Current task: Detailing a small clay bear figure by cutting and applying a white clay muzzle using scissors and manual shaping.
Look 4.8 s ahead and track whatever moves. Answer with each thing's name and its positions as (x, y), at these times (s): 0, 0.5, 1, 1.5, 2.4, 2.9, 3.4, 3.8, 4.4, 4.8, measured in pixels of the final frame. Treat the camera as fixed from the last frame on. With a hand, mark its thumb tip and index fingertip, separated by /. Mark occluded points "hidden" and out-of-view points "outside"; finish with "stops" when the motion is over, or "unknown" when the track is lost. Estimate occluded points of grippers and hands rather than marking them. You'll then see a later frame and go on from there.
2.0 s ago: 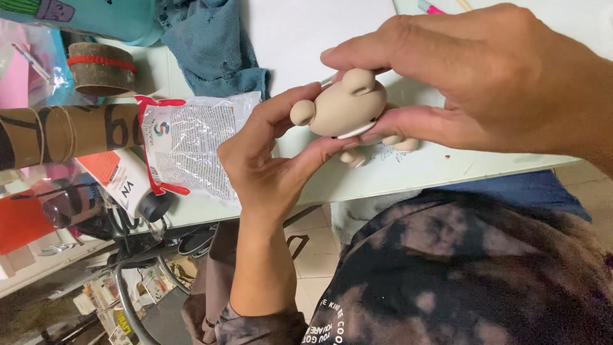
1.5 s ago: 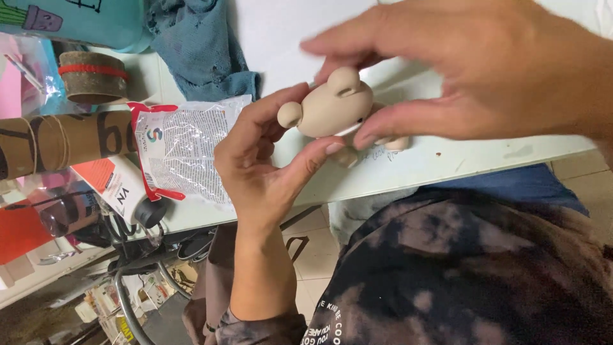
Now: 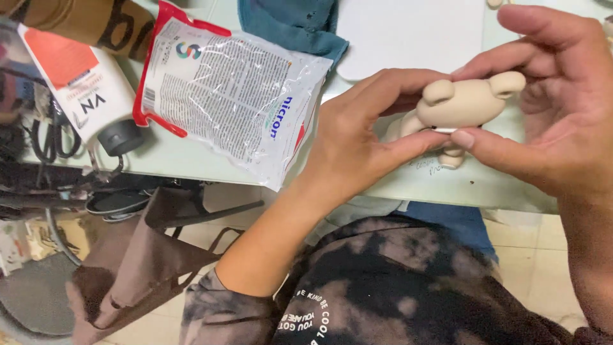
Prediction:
beige clay bear figure: (456, 111) (451, 111) (428, 111) (434, 113) (452, 106) (456, 103) (447, 107) (457, 100) (459, 104) (451, 107)
left hand: (449, 135)/(437, 83) (440, 141)/(434, 85) (415, 141)/(394, 68) (430, 141)/(412, 71) (439, 143)/(422, 73) (434, 137)/(422, 82) (443, 137)/(418, 84) (433, 135)/(418, 87) (434, 136)/(418, 91) (428, 142)/(421, 89)
right hand: (451, 135)/(507, 20) (451, 132)/(500, 16) (549, 67)/(543, 42) (486, 136)/(513, 56) (478, 133)/(485, 63) (484, 118)/(527, 27) (455, 132)/(460, 55) (461, 114)/(506, 25) (479, 122)/(513, 40) (469, 127)/(501, 40)

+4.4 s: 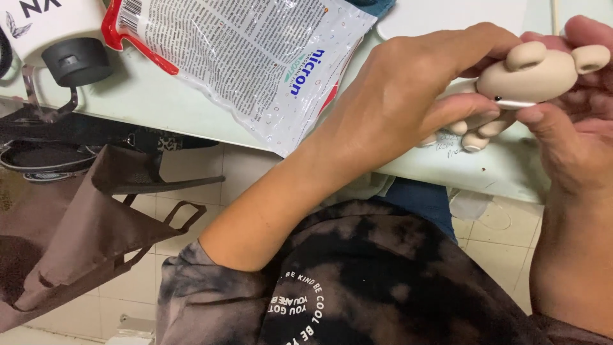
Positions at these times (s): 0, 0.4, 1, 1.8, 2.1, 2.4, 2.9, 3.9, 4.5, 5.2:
beige clay bear figure: (522, 84) (521, 84) (526, 84) (527, 83) (527, 86) (530, 84) (531, 84) (500, 71) (499, 64) (515, 76)
pink silicone-tipped sculpting tool: (558, 93) (558, 93) (558, 93) (558, 93) (558, 93) (558, 93) (558, 93) (490, 179) hidden hidden
left hand: (501, 113)/(517, 53) (514, 115)/(522, 51) (523, 103)/(535, 48) (515, 102)/(529, 50) (508, 121)/(523, 50) (514, 109)/(526, 48) (521, 119)/(535, 42) (498, 103)/(514, 58) (495, 101)/(509, 47) (510, 119)/(521, 43)
right hand: (520, 110)/(579, 27) (515, 113)/(571, 24) (539, 122)/(590, 16) (523, 112)/(589, 15) (516, 112)/(587, 16) (512, 106)/(598, 10) (570, 87)/(590, 91) outside (353, 193)/(352, 180) (384, 180)/(389, 157)

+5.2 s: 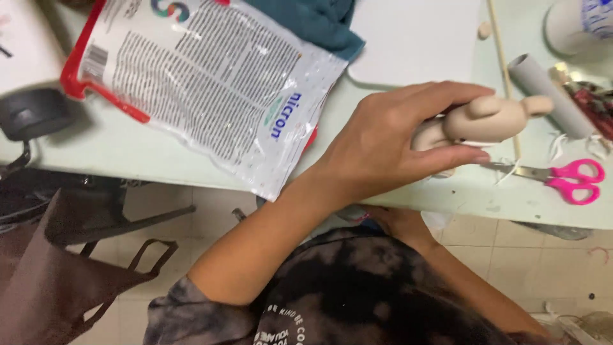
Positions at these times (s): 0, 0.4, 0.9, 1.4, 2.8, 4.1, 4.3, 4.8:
beige clay bear figure: (481, 123) (455, 111) (438, 114) (443, 116) (434, 115) (457, 108) (504, 108) outside
pink silicone-tipped sculpting tool: hidden (559, 246) (594, 217) (552, 193) (546, 178) (511, 113) (514, 103) (540, 97)
left hand: (481, 160)/(483, 95) (469, 152)/(468, 99) (459, 156)/(453, 104) (464, 161)/(466, 96) (444, 156)/(447, 99) (478, 148)/(481, 90) (495, 147)/(499, 98) (501, 155)/(517, 95)
right hand: (365, 205)/(367, 182) (565, 255)/(547, 244) (610, 213)/(568, 214) (565, 204)/(566, 205) (560, 188)/(555, 194) (499, 130)/(513, 114) (503, 128)/(507, 108) (497, 163)/(537, 75)

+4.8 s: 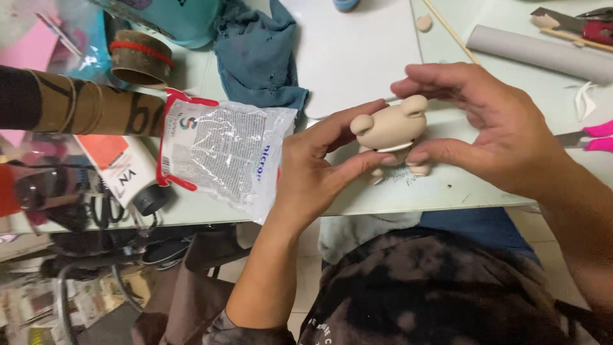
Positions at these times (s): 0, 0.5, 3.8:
beige clay bear figure: (393, 134) (404, 140) (328, 188)
white and red Nicron clay bag: (226, 153) (226, 153) (231, 166)
left hand: (388, 158)/(378, 106) (390, 170)/(377, 111) (230, 154)/(219, 144)
right hand: (413, 161)/(412, 74) (406, 165)/(400, 101) (253, 78)/(265, 76)

